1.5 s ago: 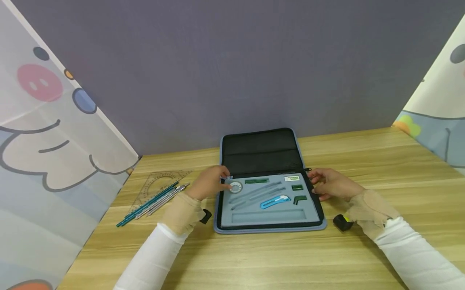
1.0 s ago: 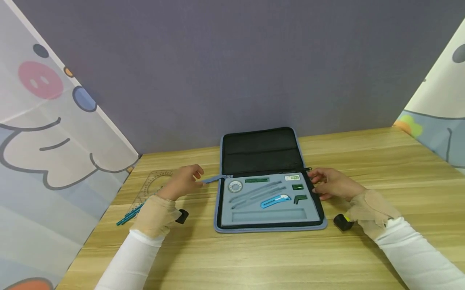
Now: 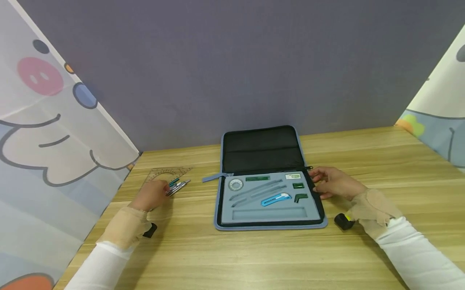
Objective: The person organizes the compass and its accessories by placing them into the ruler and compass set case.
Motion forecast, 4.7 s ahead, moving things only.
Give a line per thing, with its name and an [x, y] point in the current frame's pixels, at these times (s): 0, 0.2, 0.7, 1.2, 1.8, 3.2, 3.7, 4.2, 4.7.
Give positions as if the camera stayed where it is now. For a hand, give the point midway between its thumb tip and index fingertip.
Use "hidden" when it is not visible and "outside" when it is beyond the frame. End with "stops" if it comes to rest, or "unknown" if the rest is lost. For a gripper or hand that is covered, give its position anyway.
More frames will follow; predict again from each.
large silver compass: [173, 191] [172, 192] [172, 194] [174, 195] [175, 195] [213, 194] [245, 197] [258, 196] [258, 195]
left hand: [163, 198] [163, 201] [164, 202] [166, 204] [166, 205] [208, 200] [239, 201] [251, 198] [253, 196]

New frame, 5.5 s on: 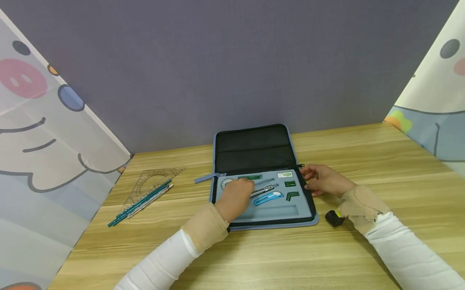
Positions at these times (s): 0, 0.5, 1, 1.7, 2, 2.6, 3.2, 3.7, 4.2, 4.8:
slim silver compass: [150, 202] [150, 202] [150, 202] [150, 202] [150, 202] [150, 202] [150, 202] [150, 202] [150, 202] [155, 194]
left hand: [248, 196] [248, 198] [246, 200] [242, 202] [242, 203] [243, 203] [227, 193] [182, 195] [152, 199] [141, 207]

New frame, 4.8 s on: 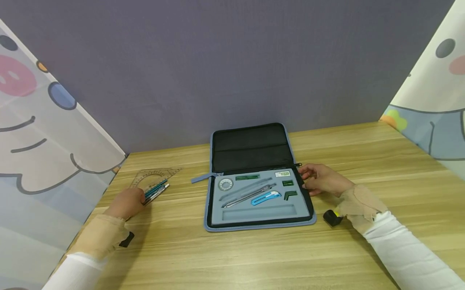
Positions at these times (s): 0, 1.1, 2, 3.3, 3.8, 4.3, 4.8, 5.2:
slim silver compass: [151, 198] [154, 203] [184, 192] [246, 190] stops
left hand: [136, 208] [142, 213] [174, 199] [233, 195] [240, 194] stops

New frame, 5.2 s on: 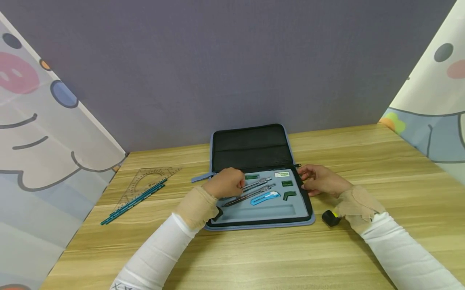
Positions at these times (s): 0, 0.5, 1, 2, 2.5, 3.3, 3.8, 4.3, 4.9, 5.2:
teal pencil: [138, 203] [138, 203] [138, 203] [138, 203] [138, 203] [138, 203] [138, 203] [138, 203] [142, 194] [145, 196]
left hand: [242, 193] [242, 193] [242, 193] [241, 193] [240, 194] [209, 187] [171, 195] [142, 199] [132, 204] unknown

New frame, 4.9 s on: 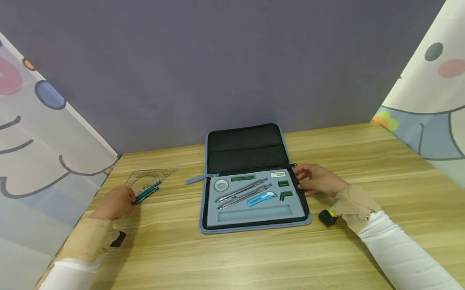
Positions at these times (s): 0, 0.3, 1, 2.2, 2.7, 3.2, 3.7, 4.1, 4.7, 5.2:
teal pencil: [136, 203] [138, 205] [143, 210] [197, 208] [225, 213] [244, 215] [252, 216] [253, 217] [258, 216] [257, 216]

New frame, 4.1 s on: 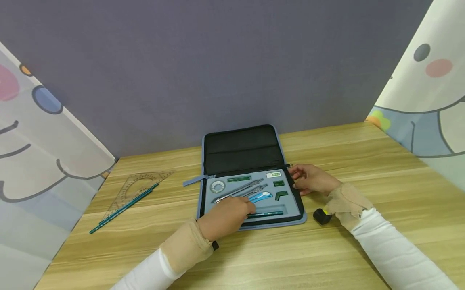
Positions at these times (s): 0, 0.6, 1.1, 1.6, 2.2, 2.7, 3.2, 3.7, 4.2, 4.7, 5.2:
teal pencil: [122, 211] [122, 211] [122, 211] [122, 211] [122, 211] [122, 211] [136, 200] [138, 203] [140, 204] [153, 198] [188, 208]
left hand: [249, 220] [254, 221] [254, 220] [237, 209] [186, 196] [143, 200] [135, 206] [130, 209] [133, 210] [151, 202] [193, 207]

